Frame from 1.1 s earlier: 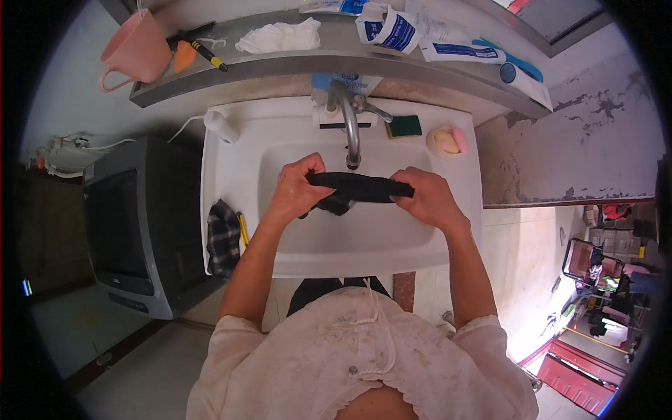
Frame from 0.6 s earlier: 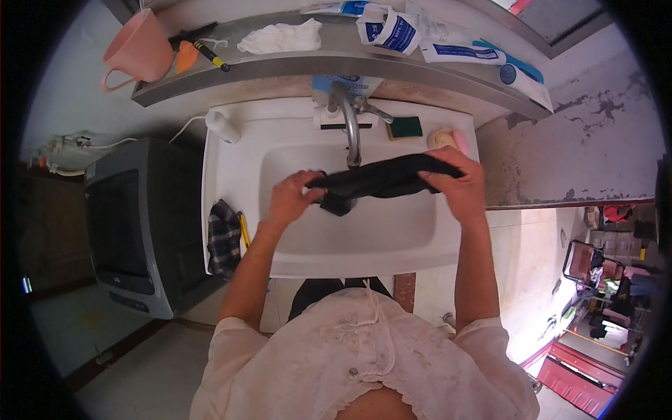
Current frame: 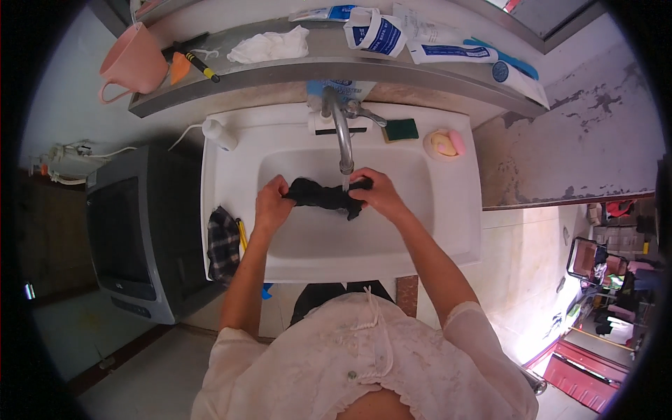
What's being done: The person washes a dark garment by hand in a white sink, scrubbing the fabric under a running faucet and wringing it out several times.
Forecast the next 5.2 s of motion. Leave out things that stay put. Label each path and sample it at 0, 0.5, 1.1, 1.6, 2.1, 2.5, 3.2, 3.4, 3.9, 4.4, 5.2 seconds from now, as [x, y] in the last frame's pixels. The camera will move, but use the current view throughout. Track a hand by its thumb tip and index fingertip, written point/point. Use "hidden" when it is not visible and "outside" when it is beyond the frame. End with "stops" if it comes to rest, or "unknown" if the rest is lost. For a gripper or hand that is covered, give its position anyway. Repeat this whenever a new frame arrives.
black garment: [326, 195] [340, 187] [346, 180] [335, 182] [342, 201] [355, 210] [350, 186] [362, 200] [346, 222] stops
left hand: [284, 202]/[282, 195] [333, 199]/[332, 175] [346, 187]/[351, 168] [332, 191]/[335, 171] [322, 187]/[319, 174] [359, 188]/[353, 179] [336, 172]/[332, 174] [368, 219]/[368, 212] [353, 188]/[351, 197] [317, 176]/[334, 176] [345, 191]/[339, 200]
right hand: [352, 197]/[349, 180] [345, 184]/[342, 177] [378, 147]/[390, 126] [367, 176]/[362, 181] [356, 185]/[345, 185] [361, 194]/[346, 199] [377, 181]/[364, 193] [369, 193]/[355, 197] [336, 238]/[332, 232] [349, 229]/[333, 227] [330, 237]/[336, 221]

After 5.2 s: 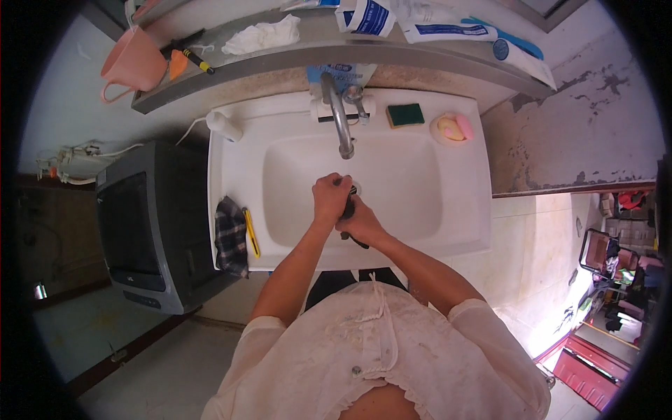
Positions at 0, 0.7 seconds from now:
black garment: [348, 209] [338, 220]
left hand: [349, 178]/[344, 187] [316, 178]/[336, 170]
right hand: [335, 225]/[341, 208] [347, 215]/[329, 222]

